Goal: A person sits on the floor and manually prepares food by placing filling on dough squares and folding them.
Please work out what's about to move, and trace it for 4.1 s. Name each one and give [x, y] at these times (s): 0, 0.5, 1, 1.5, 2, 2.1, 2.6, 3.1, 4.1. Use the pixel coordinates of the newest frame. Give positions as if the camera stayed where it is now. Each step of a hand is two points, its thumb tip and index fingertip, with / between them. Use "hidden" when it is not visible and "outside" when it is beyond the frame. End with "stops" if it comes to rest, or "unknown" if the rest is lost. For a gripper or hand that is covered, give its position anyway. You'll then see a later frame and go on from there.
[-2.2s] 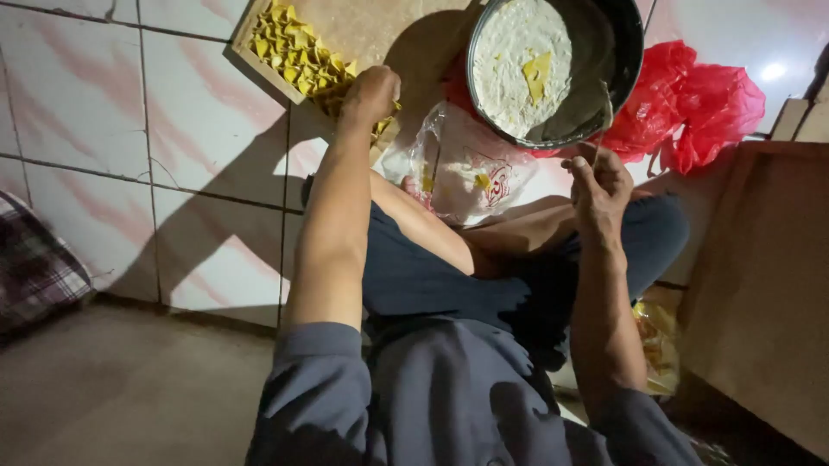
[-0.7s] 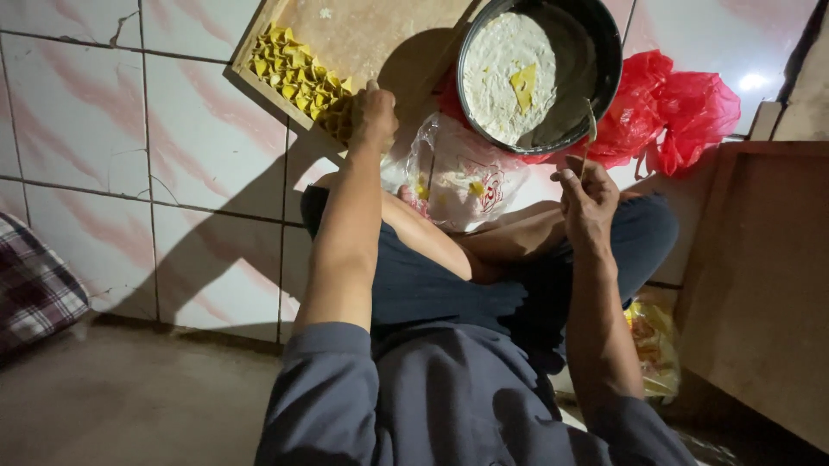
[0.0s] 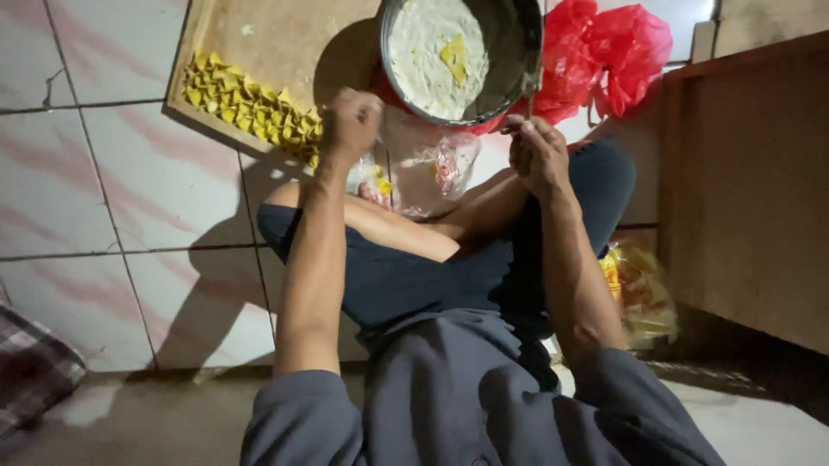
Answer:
metal fork: [532, 98] [536, 109] [529, 109] [530, 110] [521, 110] [519, 108] [522, 112] stops
yellow dough scraps: [381, 183] [403, 175] [423, 168] [464, 166] [429, 160] [436, 160] [444, 158] [447, 136] [457, 54]
left hand: [368, 105]/[378, 115] [388, 172]/[386, 174] [426, 160]/[425, 154] [455, 172]/[450, 160] [424, 168]/[434, 160] [440, 169]/[441, 171] [446, 169]/[439, 159] [449, 149]/[441, 128] [460, 53]/[465, 67]

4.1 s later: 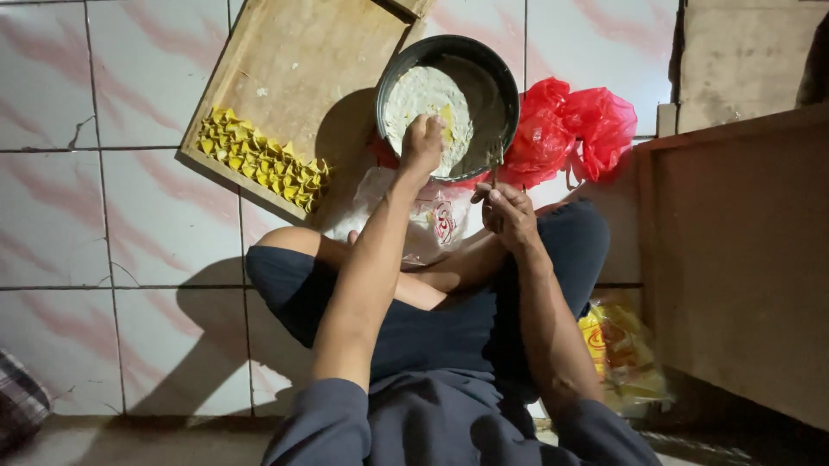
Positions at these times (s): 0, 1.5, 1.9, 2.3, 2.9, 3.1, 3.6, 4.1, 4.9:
metal fork: [495, 175] [492, 175] [491, 173] [491, 173] [490, 174] [491, 171] [494, 172] [478, 148] [433, 133]
yellow dough scraps: [438, 120] hidden [434, 111] [428, 100] [420, 75] [422, 63] [424, 74] stops
left hand: [440, 120]/[445, 132] [426, 89]/[434, 118] [431, 113]/[438, 111] [435, 105]/[434, 105] [417, 84]/[413, 67] [422, 81]/[425, 78] [440, 84]/[422, 111] [477, 149]/[476, 165] [438, 124]/[444, 136]
right hand: [495, 191]/[481, 187] [489, 191]/[476, 189] [489, 192]/[475, 186] [490, 191]/[478, 190] [487, 193]/[474, 187] [488, 192]/[474, 192] [496, 191]/[479, 183] [477, 172]/[473, 179] [570, 129]/[578, 112]

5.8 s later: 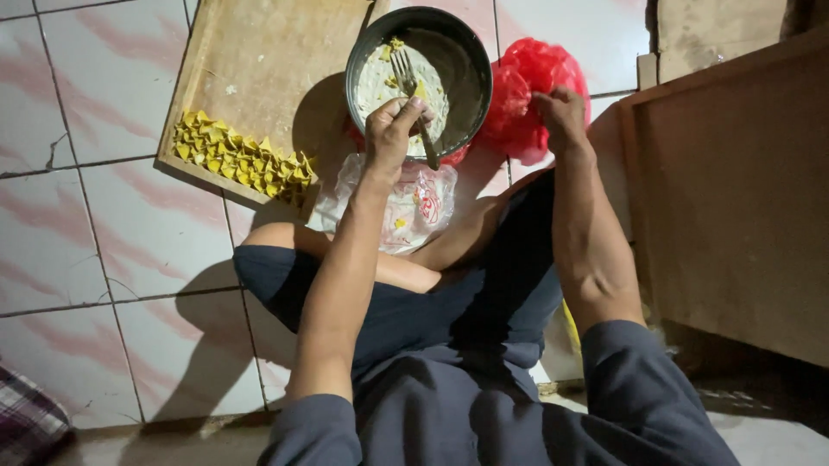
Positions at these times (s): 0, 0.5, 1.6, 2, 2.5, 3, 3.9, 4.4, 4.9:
metal fork: [414, 109] [410, 107] [405, 109] [405, 109] [399, 107] [378, 114] [354, 136] [436, 110] [463, 112]
red plastic bag: [538, 96] [543, 78] [553, 84] [556, 89] [567, 85] [562, 95] stops
stack of yellow dough squares: hidden hidden hidden hidden hidden [582, 132] [379, 185] stops
left hand: [417, 99]/[428, 110] [412, 99]/[421, 111] [408, 98]/[414, 113] [409, 97]/[415, 112] [401, 95]/[407, 110] [374, 97]/[389, 113] [348, 115]/[358, 119] [366, 143]/[365, 145] [368, 191]/[366, 189]
right hand: [532, 100]/[536, 99] [535, 106]/[522, 102] [514, 112]/[526, 107] [507, 142]/[533, 121] [507, 135]/[526, 121] [546, 133]/[558, 109] [404, 175]/[406, 173] [451, 137]/[442, 135] [470, 137]/[464, 131]

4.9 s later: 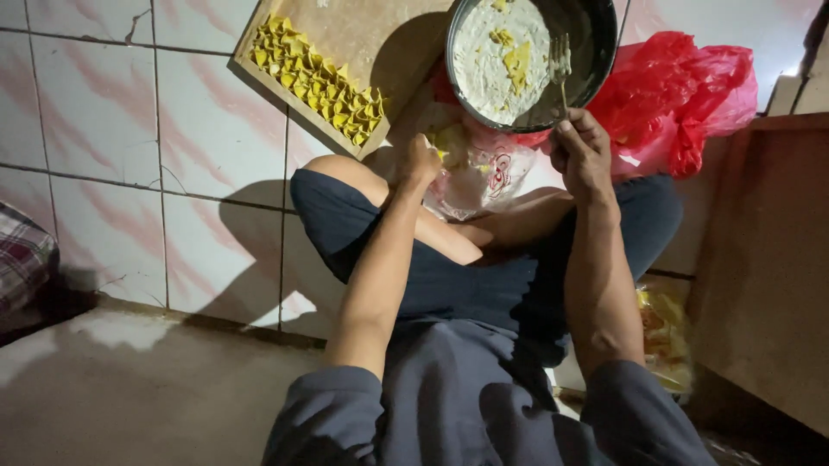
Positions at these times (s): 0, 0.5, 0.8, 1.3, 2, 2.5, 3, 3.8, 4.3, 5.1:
metal fork: [563, 93] [562, 95] [571, 116] [489, 121] [482, 113] [495, 103] [552, 98] [560, 100] [531, 80] [513, 85]
yellow dough square wrapper: [437, 151] [433, 126] [429, 108] [421, 109] [411, 113] [459, 143] [510, 137] [517, 138] [497, 122] [424, 41]
left hand: [432, 151]/[430, 148] [416, 113]/[426, 118] [421, 120]/[409, 100] [418, 100]/[418, 103] [407, 103]/[404, 118] [461, 141]/[456, 137] [413, 63]/[395, 59] [415, 117]/[412, 116] [507, 117]/[511, 86] [412, 17]/[422, 18]
right hand: [563, 122]/[558, 114] [562, 125]/[558, 111] [560, 125]/[558, 123] [488, 134]/[493, 124] [497, 130]/[499, 130] [469, 140]/[471, 117] [512, 132]/[522, 138] [519, 136]/[529, 145] [506, 119]/[508, 117] [518, 86]/[503, 94]

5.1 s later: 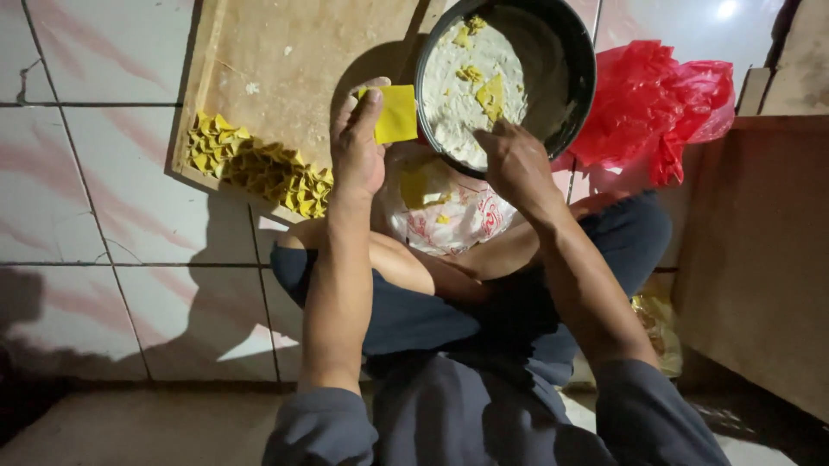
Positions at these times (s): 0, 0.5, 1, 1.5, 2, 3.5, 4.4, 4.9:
metal fork: [490, 135] [479, 132] [485, 139] [491, 159] [516, 155] [471, 177] [573, 207] [596, 239]
yellow dough square wrapper: [391, 114] [400, 109] [392, 106] [465, 133] [424, 136] [433, 145] [495, 245] [526, 252]
left hand: [373, 93]/[384, 85] [380, 93]/[394, 85] [368, 93]/[384, 84] [427, 122]/[447, 114] [393, 122]/[403, 113] [407, 132]/[415, 124] [483, 275]/[483, 264] [505, 281]/[505, 277]
right hand: [496, 137]/[479, 143] [508, 144]/[481, 132] [500, 153]/[488, 141] [498, 201]/[504, 180] [538, 198]/[532, 170] [490, 210]/[487, 192] [515, 226]/[526, 212] [539, 244]/[553, 231]

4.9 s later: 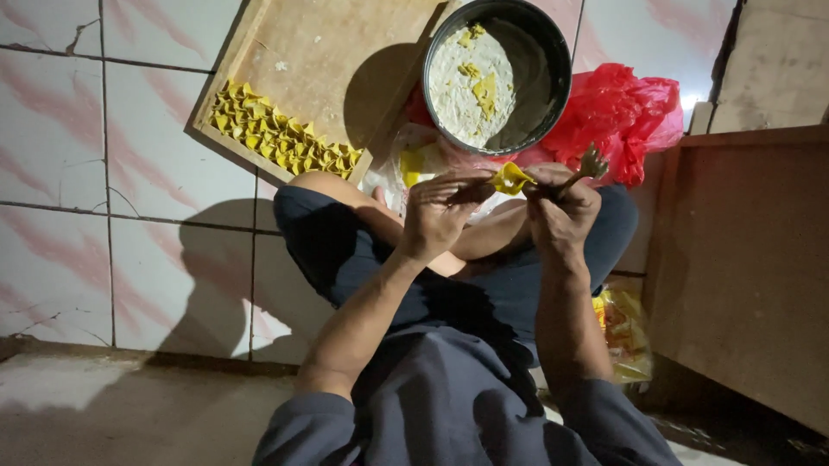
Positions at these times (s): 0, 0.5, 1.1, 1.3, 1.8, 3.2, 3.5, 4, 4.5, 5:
metal fork: [571, 180] [574, 184] [575, 161] [579, 163] [575, 174] [498, 123] [495, 132] [491, 127] [496, 125] [521, 132]
yellow dough square wrapper: [512, 179] [509, 190] [503, 191] [502, 193] [498, 198] [348, 87] [237, 57] [251, 65] [242, 71] [236, 74]
left hand: [493, 189]/[494, 182] [503, 193]/[499, 186] [496, 190]/[493, 185] [493, 191]/[491, 188] [494, 193]/[491, 194] [342, 90]/[350, 97] [235, 58]/[241, 52] [244, 69]/[249, 70] [235, 80]/[242, 70] [415, 158]/[417, 150]
right hand: [523, 187]/[536, 174] [514, 198]/[529, 183] [512, 190]/[537, 154] [512, 192]/[538, 156] [506, 200]/[538, 158] [494, 139]/[496, 127] [495, 140]/[492, 148] [492, 138]/[492, 149] [493, 142]/[486, 145] [512, 140]/[505, 135]

